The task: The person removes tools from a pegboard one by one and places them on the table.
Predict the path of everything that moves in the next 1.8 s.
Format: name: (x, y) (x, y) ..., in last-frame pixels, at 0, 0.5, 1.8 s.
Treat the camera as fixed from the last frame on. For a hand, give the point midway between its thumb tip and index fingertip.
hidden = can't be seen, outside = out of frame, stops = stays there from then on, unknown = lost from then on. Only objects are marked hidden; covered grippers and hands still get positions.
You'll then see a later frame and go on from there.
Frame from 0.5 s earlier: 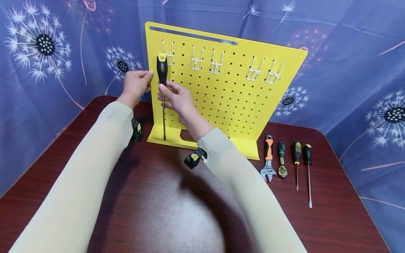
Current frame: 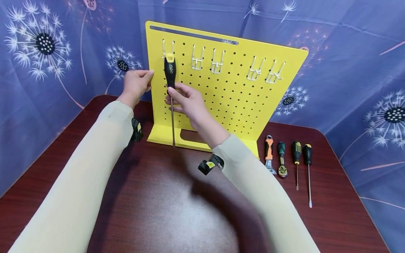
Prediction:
long black and yellow screwdriver: (171, 86) (200, 103) (274, 148)
right hand: (170, 87) (199, 104) (274, 141)

